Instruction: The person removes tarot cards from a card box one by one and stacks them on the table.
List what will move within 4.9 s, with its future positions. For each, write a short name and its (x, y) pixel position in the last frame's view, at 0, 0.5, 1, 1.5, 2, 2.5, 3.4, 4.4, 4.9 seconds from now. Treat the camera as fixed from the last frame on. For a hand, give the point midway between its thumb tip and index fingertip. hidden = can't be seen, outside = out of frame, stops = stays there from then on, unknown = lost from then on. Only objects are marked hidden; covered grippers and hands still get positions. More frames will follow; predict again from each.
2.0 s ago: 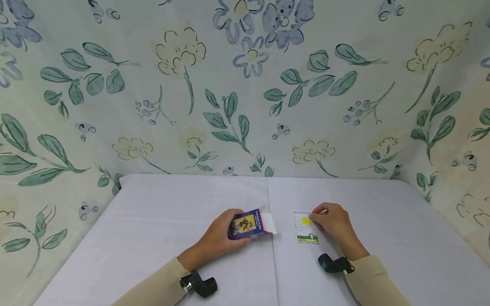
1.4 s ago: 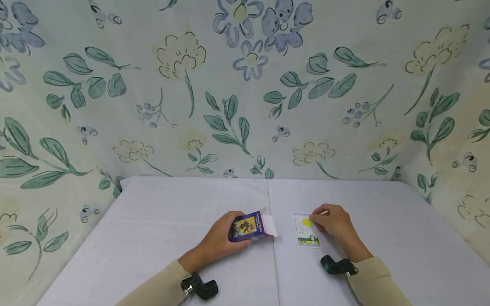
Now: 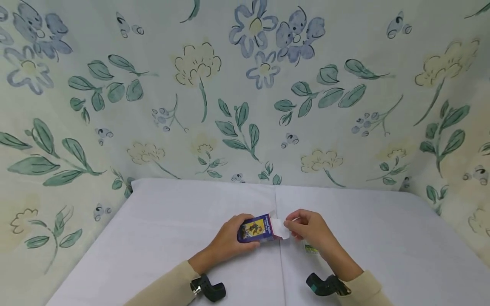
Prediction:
right hand: (290, 223) (286, 224) (278, 227) (278, 229) (278, 230) (278, 234) (281, 236) (292, 235) (298, 233)

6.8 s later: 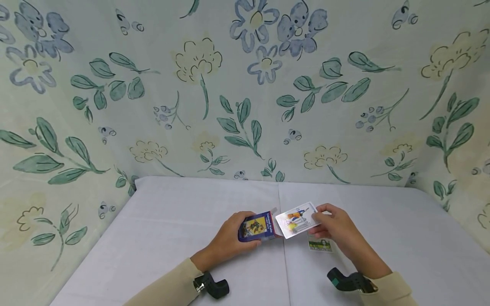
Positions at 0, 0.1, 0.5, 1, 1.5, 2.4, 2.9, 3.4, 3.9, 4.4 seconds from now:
tarot card with orange and yellow illustration: (298, 219) (300, 218) (302, 215) (306, 213) (308, 216) (311, 218) (311, 220) (316, 224) (314, 223) (320, 226)
right hand: (318, 213) (319, 211) (321, 211) (321, 212) (322, 211) (325, 211) (325, 212) (329, 214) (329, 217) (330, 218)

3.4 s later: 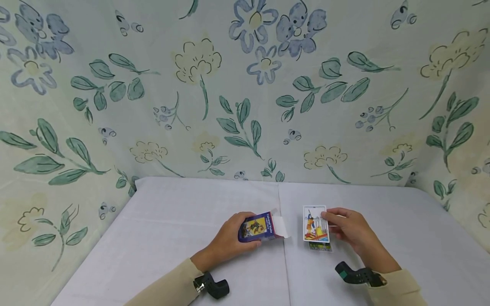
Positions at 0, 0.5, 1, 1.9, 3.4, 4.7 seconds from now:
right hand: (328, 214) (329, 217) (330, 218) (329, 223) (330, 227) (331, 228)

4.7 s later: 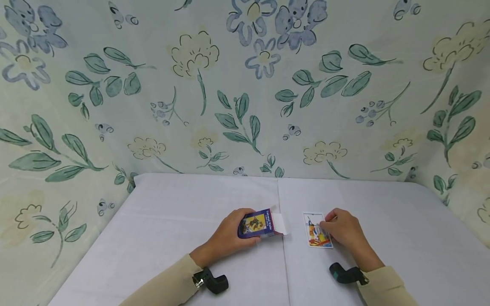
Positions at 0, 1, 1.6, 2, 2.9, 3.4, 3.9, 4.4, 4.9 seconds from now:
right hand: (330, 224) (333, 219) (334, 219) (325, 215) (289, 215) (280, 216) (282, 222) stops

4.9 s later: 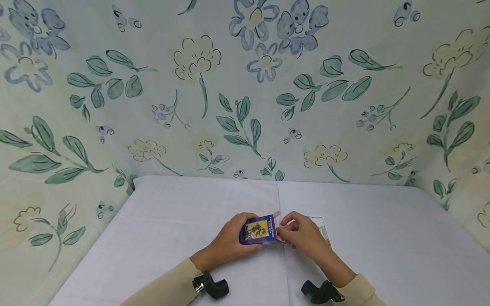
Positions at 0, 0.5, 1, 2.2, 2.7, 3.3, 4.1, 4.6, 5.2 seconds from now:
tarot card with blue-robed figure: hidden (279, 228) (281, 227) (285, 228) (287, 226) (290, 225) (297, 223) (304, 221) (314, 225)
right hand: (283, 228) (285, 229) (287, 229) (297, 228) (303, 226) (308, 225) (315, 220) (323, 214) (328, 209)

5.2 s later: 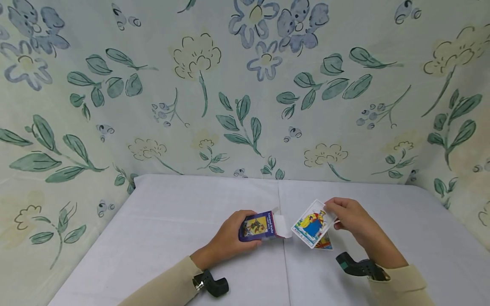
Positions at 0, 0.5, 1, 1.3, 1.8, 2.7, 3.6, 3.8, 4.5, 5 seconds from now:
tarot card with blue-robed figure: (314, 224) (315, 214) (315, 210) (318, 207) (318, 210) (321, 217) (321, 224) (320, 225) (320, 229) (319, 230)
right hand: (329, 207) (332, 205) (333, 209) (334, 208) (332, 210) (332, 211) (332, 218) (331, 219) (330, 223) (329, 225)

